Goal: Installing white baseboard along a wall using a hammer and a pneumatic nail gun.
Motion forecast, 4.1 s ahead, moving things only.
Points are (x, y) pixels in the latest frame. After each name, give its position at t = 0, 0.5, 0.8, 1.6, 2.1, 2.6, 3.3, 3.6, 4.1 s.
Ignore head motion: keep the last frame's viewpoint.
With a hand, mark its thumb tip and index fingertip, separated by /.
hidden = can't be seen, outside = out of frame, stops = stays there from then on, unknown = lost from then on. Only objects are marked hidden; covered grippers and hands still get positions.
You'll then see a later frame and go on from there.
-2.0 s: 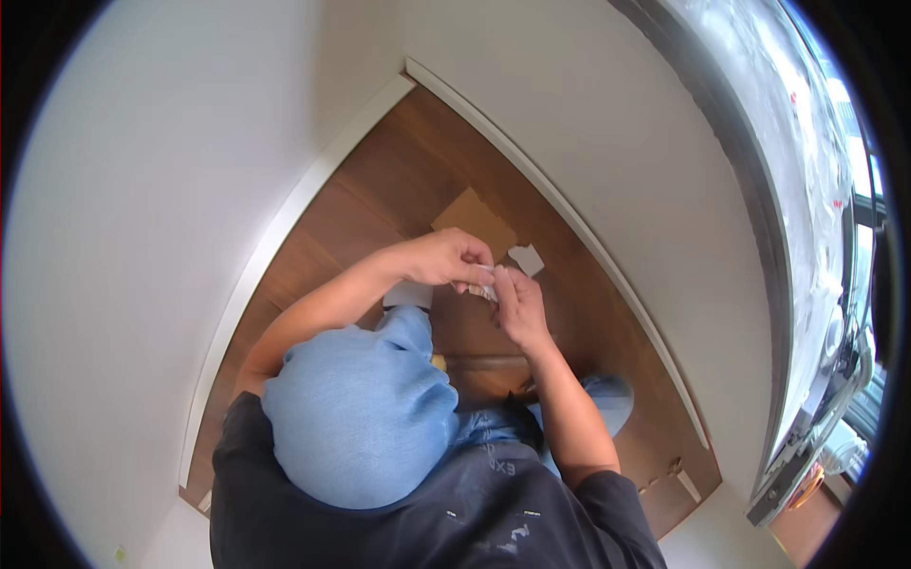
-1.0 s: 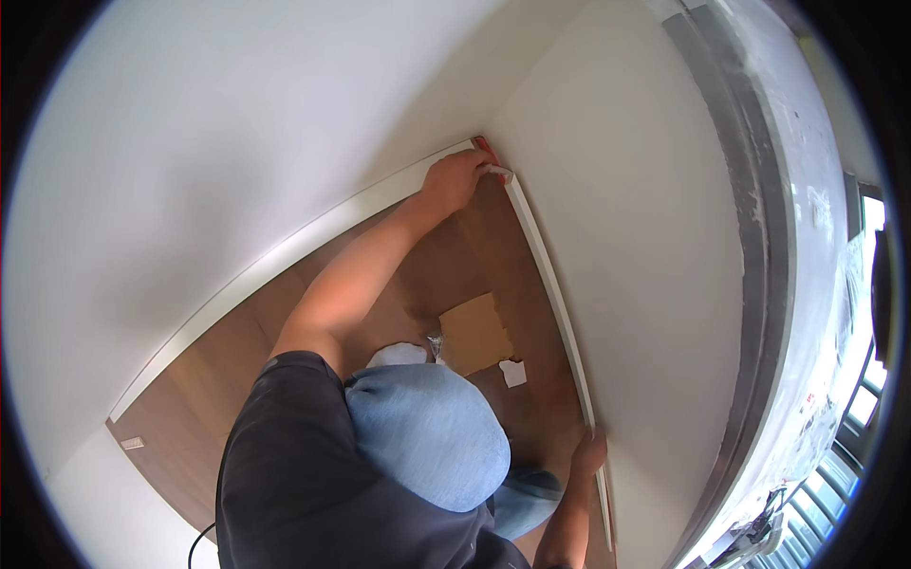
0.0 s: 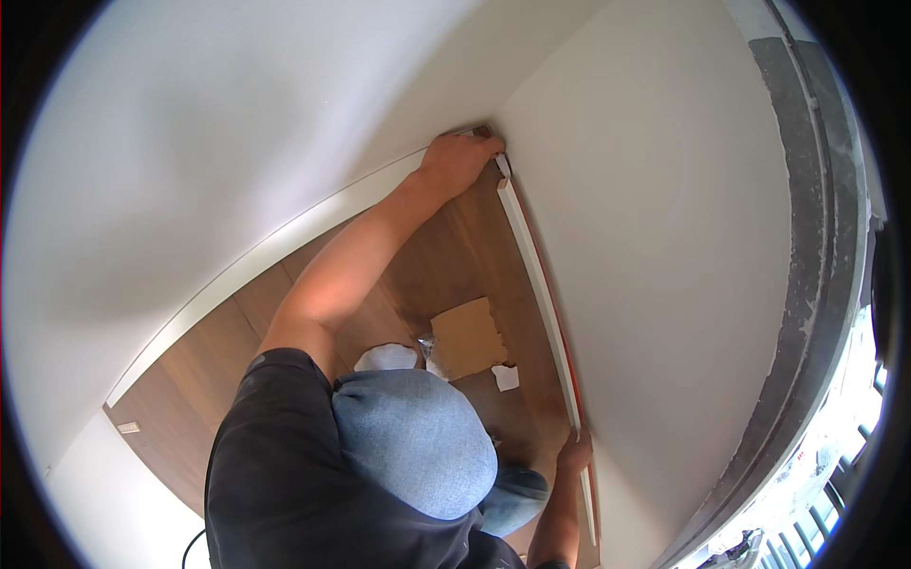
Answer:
long white baseboard strip: (548, 313) (548, 312) (546, 310) (548, 311) (549, 312) (553, 309) (555, 309) (555, 309) (567, 304)
small white cardboard scrap: (503, 165) (502, 160) (501, 166) (506, 167) (506, 170) (505, 164) (505, 155) (505, 149) (505, 141)
left hand: (489, 155)/(492, 154) (508, 169)/(495, 157) (506, 169)/(493, 149) (488, 158)/(495, 158) (487, 161)/(498, 164) (498, 185)/(508, 175) (504, 167)/(501, 157) (504, 170)/(505, 161) (516, 196)/(502, 153)

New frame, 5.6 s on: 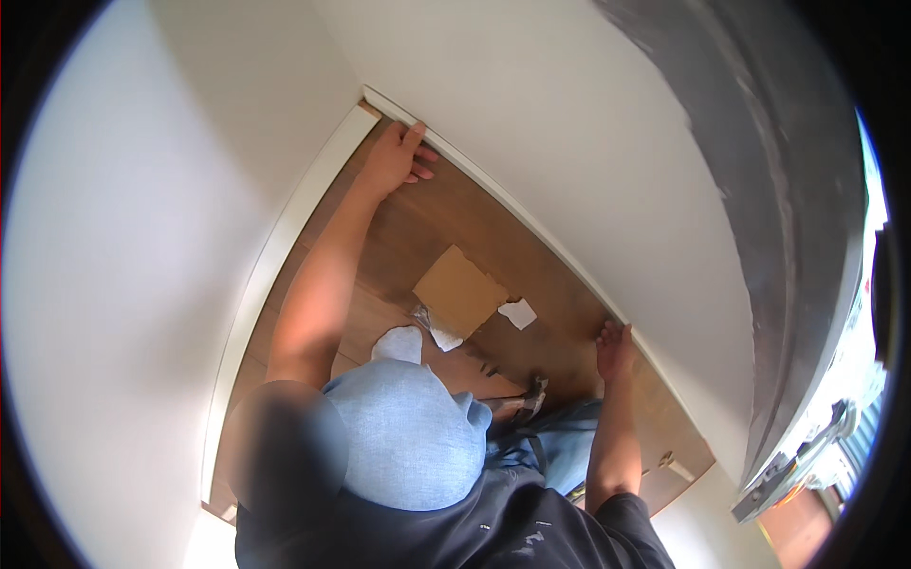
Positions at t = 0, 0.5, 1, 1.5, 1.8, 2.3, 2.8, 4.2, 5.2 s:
long white baseboard strip: (538, 230) (549, 233) (563, 244) (575, 247) stops
small white cardboard scrap: (518, 313) (518, 313) (518, 313) (518, 313) (521, 299) (510, 330) (501, 344) (505, 353) (491, 362)
brown cardboard sheet: (458, 294) (458, 294) (458, 294) (453, 288) (452, 276) (432, 260) stops
left hand: (423, 124)/(421, 141) (468, 153)/(460, 169) (457, 149)/(454, 168) (451, 276)/(461, 234) (436, 260)/(446, 226) (497, 346)/(513, 313) (497, 354)/(508, 322) (498, 357)/(500, 337) (497, 352)/(495, 350)
right hand: (628, 323)/(616, 321) (631, 322)/(613, 313) (626, 314)/(606, 307) (578, 302)/(588, 294) (515, 301)/(532, 288) (515, 330)/(523, 311) (507, 349)/(508, 334) (513, 364)/(518, 347) (507, 349)/(505, 349)

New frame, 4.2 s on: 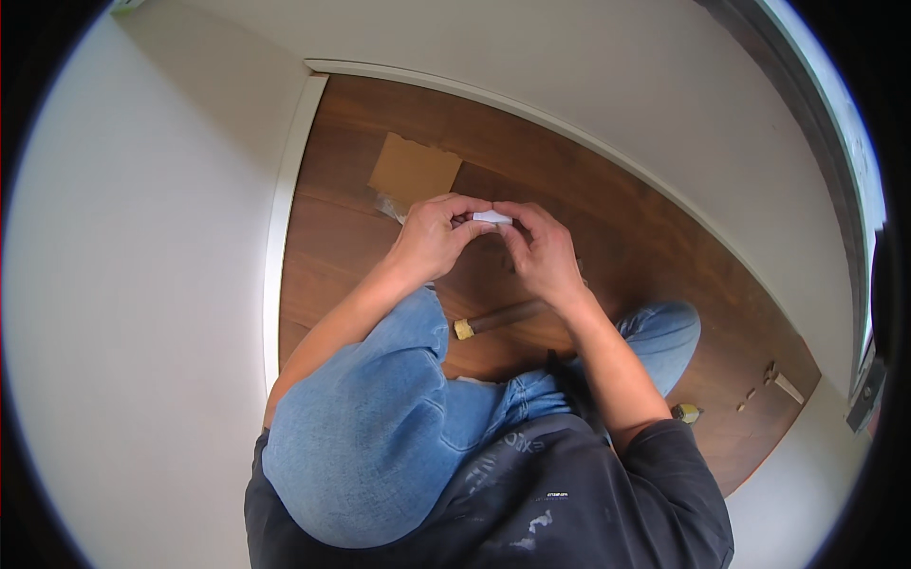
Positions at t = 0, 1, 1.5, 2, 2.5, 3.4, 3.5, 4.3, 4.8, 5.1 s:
long white baseboard strip: (564, 128) (564, 128) (564, 128) (564, 128) (564, 128) (611, 164) (612, 163) (602, 169) (628, 163) (617, 148)
small white cardboard scrap: (491, 218) (489, 241) (479, 232) (436, 220) (530, 205) (668, 208) (665, 195) (642, 175) (629, 165) (627, 163)
left hand: (487, 225)/(485, 207) (488, 225)/(493, 230) (485, 230)/(487, 236) (433, 208)/(443, 209) (527, 203)/(532, 202) (498, 150)/(513, 133) (508, 148)/(524, 129) (498, 162)/(522, 141) (496, 166)/(521, 139) (424, 163)/(439, 133)
right hand: (505, 228)/(501, 205) (499, 219)/(503, 225) (485, 251)/(485, 253) (491, 251)/(491, 245) (538, 218)/(535, 209) (667, 223)/(669, 219) (665, 212)/(665, 208) (638, 184)/(630, 168) (635, 179)/(631, 170) (634, 198)/(635, 187)

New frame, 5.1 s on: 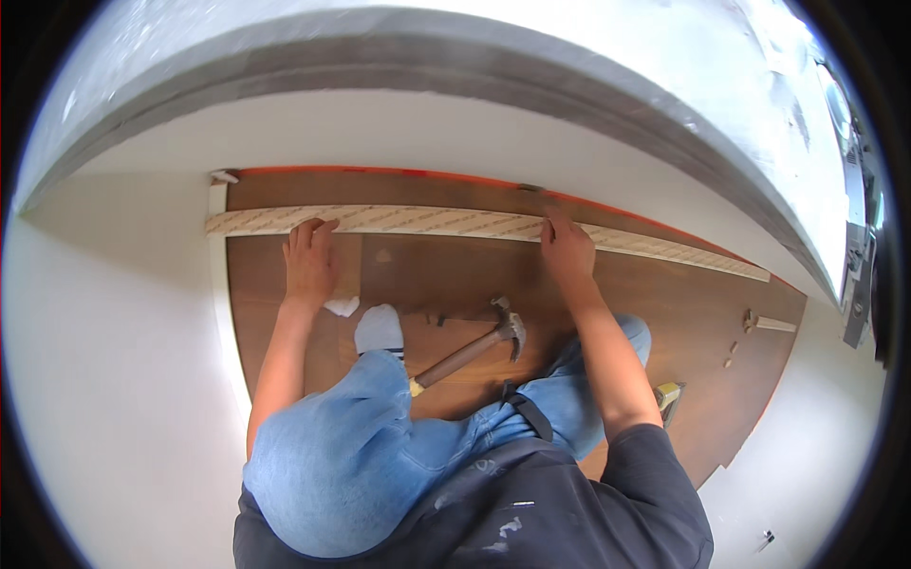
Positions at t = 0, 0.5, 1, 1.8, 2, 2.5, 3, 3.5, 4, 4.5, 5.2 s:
brown cardboard sheet: (333, 267) (333, 267) (359, 325) (394, 349) (396, 338) (396, 347) (395, 332) (296, 283) (320, 300) stops
small brown and white cardboard piece: hidden hidden hidden hidden hidden hidden hidden (479, 254) (405, 298) (390, 301) (516, 269)
left hand: (335, 254)/(338, 224) (323, 281)/(305, 267) (345, 297)/(348, 291) (381, 282)/(389, 285) (400, 306)/(409, 308) (392, 297)/(406, 303) (389, 283)/(392, 283) (300, 287)/(284, 264) (390, 293)/(387, 273) (389, 300)/(390, 283) (397, 312)/(394, 285)
right hand: (546, 223)/(546, 211) (427, 290)/(427, 279) (375, 304)/(377, 282) (389, 322)/(404, 314) (403, 297)/(419, 289) (393, 321)/(408, 309) (402, 286)/(406, 288) (490, 240)/(477, 232) (420, 289)/(410, 277) (411, 293)/(401, 296) (526, 278)/(525, 273)

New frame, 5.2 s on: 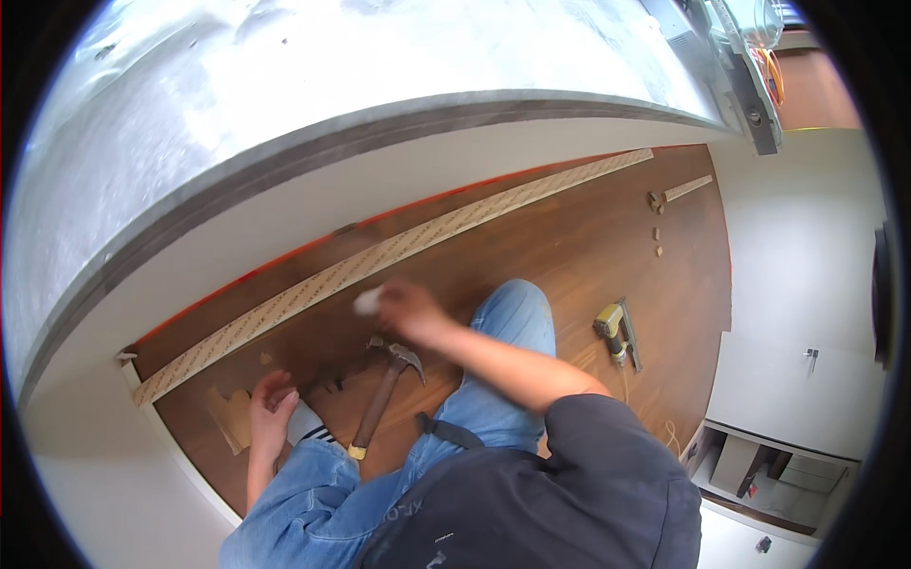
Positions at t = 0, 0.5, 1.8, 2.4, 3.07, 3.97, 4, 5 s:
long white baseboard strip: (377, 257) (377, 257) hidden (335, 271) (306, 228) (323, 210) (324, 225) (341, 240)
left hand: (295, 394)/(282, 372) (288, 409)/(279, 393) (297, 402)/(291, 390) (241, 361)/(237, 354) (176, 319)/(185, 327) (161, 306)/(175, 311) (162, 311)/(175, 317) (166, 322)/(177, 326)
right hand: (381, 304)/(380, 300) (521, 182)/(520, 187) (531, 178)/(530, 177) (465, 236)/(449, 209) (475, 192)/(471, 180) (474, 201)/(466, 194) (468, 200)/(461, 193) (444, 203)/(448, 193)

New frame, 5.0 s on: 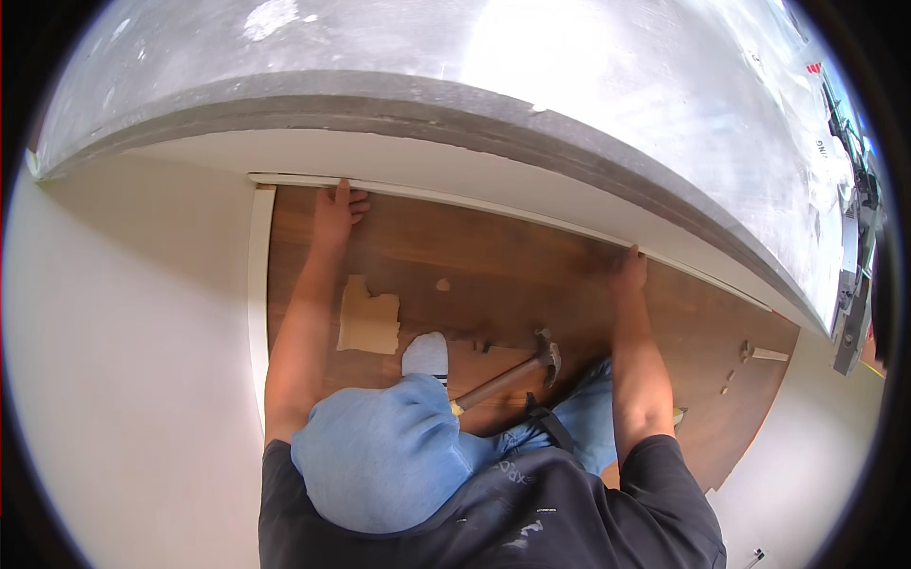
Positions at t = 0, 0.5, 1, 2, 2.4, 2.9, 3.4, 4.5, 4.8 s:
long white baseboard strip: (505, 211) (503, 213) (534, 213) (562, 225) (527, 204) (541, 219) (541, 222) (574, 253) (574, 253)
brown cardboard sheet: (367, 319) (367, 319) (367, 319) (367, 319) (367, 319) (367, 319) (367, 319) (367, 332) (450, 409)
claw hammer: (503, 381) (503, 381) (503, 381) (496, 387) (529, 415) (531, 466) (529, 409) (538, 388) (543, 406)
left hand: (339, 179)/(342, 190) (365, 197)/(356, 203) (394, 181)/(395, 189) (385, 166)/(379, 169) (394, 158)/(376, 166) (419, 169)/(409, 170) (410, 174)/(401, 175) (362, 312)/(344, 283) (450, 369)/(447, 360)
right hand: (625, 246)/(631, 240) (621, 244)/(625, 241) (623, 238)/(627, 242) (506, 354)/(494, 370) (538, 375)/(537, 376) (535, 430)/(541, 414) (521, 379)/(525, 367) (533, 367)/(546, 354) (495, 399)/(515, 365)

